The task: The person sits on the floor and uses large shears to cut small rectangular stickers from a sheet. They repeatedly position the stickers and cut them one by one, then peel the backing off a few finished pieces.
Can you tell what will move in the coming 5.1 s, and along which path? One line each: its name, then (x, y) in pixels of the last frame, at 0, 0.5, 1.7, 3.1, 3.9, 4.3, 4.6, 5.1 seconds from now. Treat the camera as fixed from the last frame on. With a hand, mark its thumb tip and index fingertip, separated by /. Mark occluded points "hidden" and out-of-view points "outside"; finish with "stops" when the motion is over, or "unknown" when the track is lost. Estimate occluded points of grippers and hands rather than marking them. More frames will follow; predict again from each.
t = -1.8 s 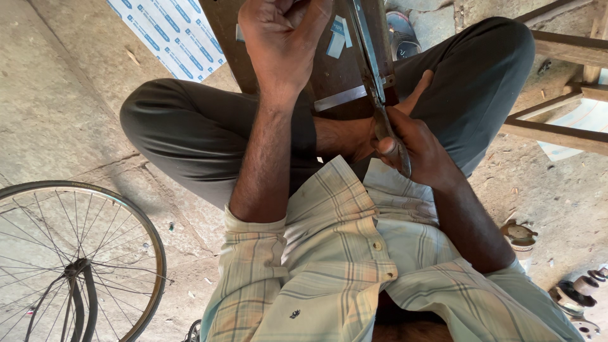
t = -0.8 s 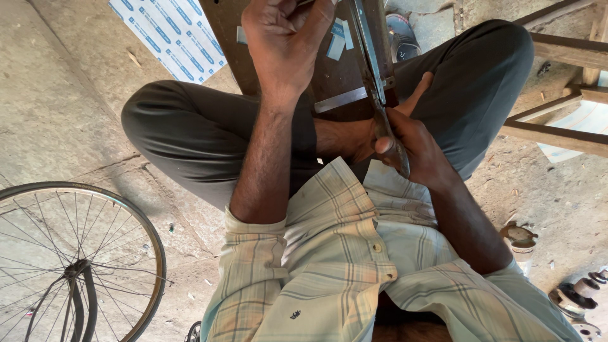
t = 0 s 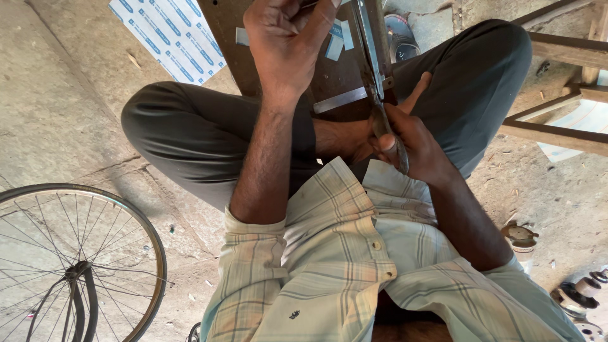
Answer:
large metal shears: (374, 81) (374, 80) (374, 80) (378, 77) (392, 54) (391, 53) (389, 52) (391, 66)
small blue and white sticker piece: (340, 3) (341, 2) (341, 2) (349, 4) (304, 3) (311, 0) (311, 0) hidden
small blue and white sticker piece: (348, 36) (348, 36) (348, 36) (348, 36) (348, 36) (349, 27) (350, 18) (351, 5)
left hand: (329, 5)/outside (329, 5)/outside (327, 3)/outside (340, 11)/outside (301, 5)/outside (348, 43)/(346, 8) (349, 34)/(358, 7) outside
right hand: (384, 143)/(377, 137) (369, 142)/(376, 133) (381, 144)/(377, 139) (382, 137)/(378, 129) (399, 89)/(382, 102) (396, 86)/(383, 102) (393, 84)/(381, 102) (402, 112)/(380, 116)

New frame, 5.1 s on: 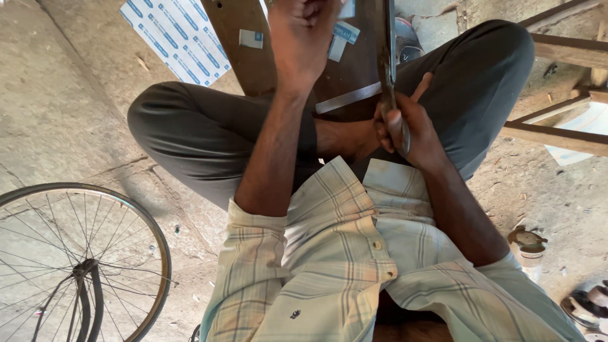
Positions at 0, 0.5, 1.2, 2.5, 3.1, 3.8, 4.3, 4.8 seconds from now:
large metal shears: (387, 66) (377, 82) (375, 81) (378, 77) (380, 76) (400, 58) (390, 61) (393, 59)
small blue and white sticker piece: (346, 8) (343, 6) (342, 5) (354, 6) (358, 8) (310, 11) (307, 5) hidden
small blue and white sticker piece: (347, 32) (347, 32) (347, 32) (347, 32) (347, 32) (347, 32) (347, 32) (363, 13)
left hand: outside (330, 2)/outside (328, 6)/outside (342, 10)/outside (344, 12)/outside (305, 1)/outside (342, 33)/(345, 16) (345, 18)/(339, 10)
right hand: (397, 111)/(377, 116) (389, 145)/(372, 135) (388, 144)/(375, 139) (381, 137)/(375, 128) (387, 135)/(379, 130) (407, 93)/(388, 109) (398, 97)/(383, 113) (397, 99)/(383, 115)

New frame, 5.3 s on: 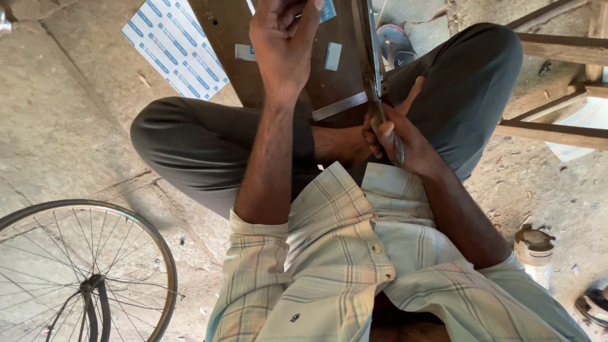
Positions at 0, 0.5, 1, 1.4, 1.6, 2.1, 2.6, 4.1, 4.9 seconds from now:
large metal shears: (371, 74) (363, 84) (364, 83) (365, 83) (366, 83) (365, 82) (368, 80) (369, 77) (390, 62)
small blue and white sticker piece: (327, 10) (327, 10) (330, 11) (333, 11) (334, 11) (336, 12) (339, 12) (341, 17) (301, 12)
left hand: (315, 4)/outside (323, 11)/outside (322, 14)/outside (324, 14)/outside (326, 14)/outside (329, 15)/outside (333, 18)/outside (339, 23)/outside (326, 47)/(313, 33)
right hand: (384, 127)/(364, 123) (382, 141)/(368, 140) (379, 142)/(372, 141) (377, 144)/(374, 141) (374, 142)/(374, 141) (376, 140)/(373, 139) (372, 136)/(375, 137) (375, 128)/(374, 134) (393, 98)/(381, 114)

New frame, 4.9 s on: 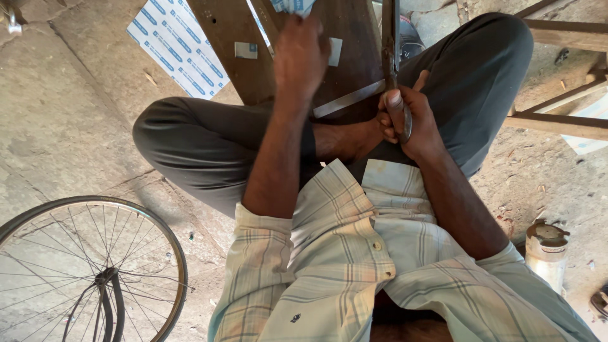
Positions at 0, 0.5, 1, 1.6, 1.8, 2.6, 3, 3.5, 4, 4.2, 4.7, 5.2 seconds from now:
large metal shears: (390, 55) (385, 54) (383, 56) (362, 76) (361, 77) (362, 78) (362, 77) (362, 77) (364, 76) (361, 75) (367, 72) (368, 71)
small blue and white sticker piece: (334, 51) (342, 41) (350, 30) (308, 9) (300, 10) (312, 11) (313, 10) (314, 10) (315, 9) (318, 9) (325, 10) (327, 10)
left hand: (327, 40)/(313, 27) (330, 50)/(323, 40) (346, 36)/(339, 27) (310, 5)/outside (307, 5)/outside (315, 10)/outside (315, 10)/outside (318, 11)/outside (318, 10)/outside (322, 12)/outside (331, 16)/outside (330, 18)/outside
right hand: (394, 92)/(382, 109) (389, 94)/(380, 108) (388, 94)/(379, 111) (376, 133)/(370, 135) (378, 136)/(368, 136) (376, 137)/(371, 134) (376, 137)/(372, 134) (373, 137)/(375, 135) (370, 135)/(375, 134) (377, 136)/(368, 135) (372, 134)/(371, 132) (372, 129)/(375, 132)

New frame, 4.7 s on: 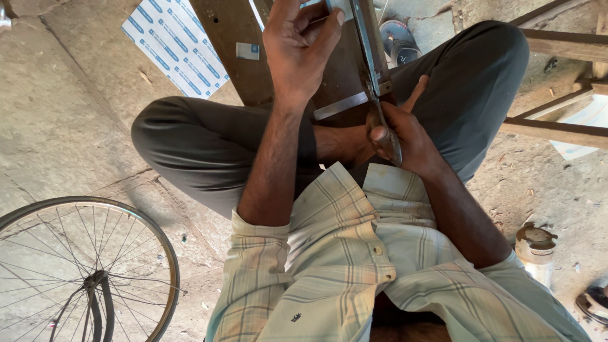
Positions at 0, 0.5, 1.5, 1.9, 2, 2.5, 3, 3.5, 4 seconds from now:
large metal shears: (371, 74) (372, 73) (394, 58) (390, 57) (391, 56) (410, 42) (567, 40) outside hidden
steel ruler: (340, 105) (340, 105) (340, 105) (340, 105) (340, 105) (343, 109) (344, 113) (347, 105) (360, 68)
small blue and white sticker piece: (341, 10) (342, 9) (303, 9) (294, 20) stops
left hand: (336, 18)/outside (336, 20)/outside (292, 13)/outside (272, 3)/outside (267, 4)/(260, 2) (326, 87)/(316, 82) (309, 121)/(307, 116) (306, 123)/(306, 111) (319, 96)/(318, 79)
right hand: (376, 135)/(373, 133) (375, 130)/(377, 134) (385, 103)/(381, 106) (390, 93)/(380, 106) (394, 92)/(381, 106) (400, 78)/(383, 92) (542, 45)/(524, 62) outside outside

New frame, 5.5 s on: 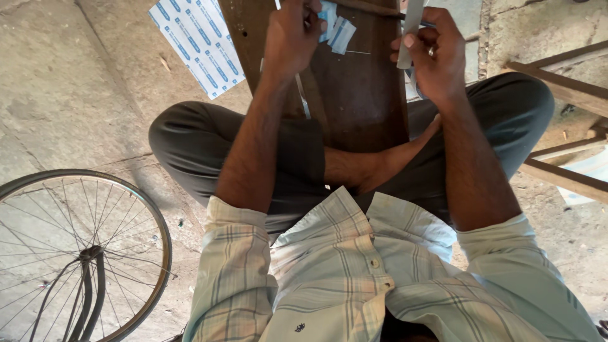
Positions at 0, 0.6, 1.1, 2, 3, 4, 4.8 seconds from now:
steel ruler: (412, 24) (405, 47) (397, 115) (378, 150) (377, 166) (439, 125) (461, 176)
small blue and white sticker piece: (321, 19) (314, 60) (345, 116) (362, 131) (363, 143) (363, 165) (375, 183)
left hand: (323, 19)/(313, 5) (310, 54)/(319, 48) (346, 123)/(350, 114) (360, 155)/(358, 144) (356, 161)/(356, 149) (354, 168)/(359, 149) (376, 184)/(367, 171)
right hand: (407, 35)/(412, 13) (415, 79)/(397, 65) (403, 135)/(395, 117) (392, 171)/(387, 134) (401, 200)/(363, 134) (420, 148)/(397, 131) (391, 176)/(392, 164)

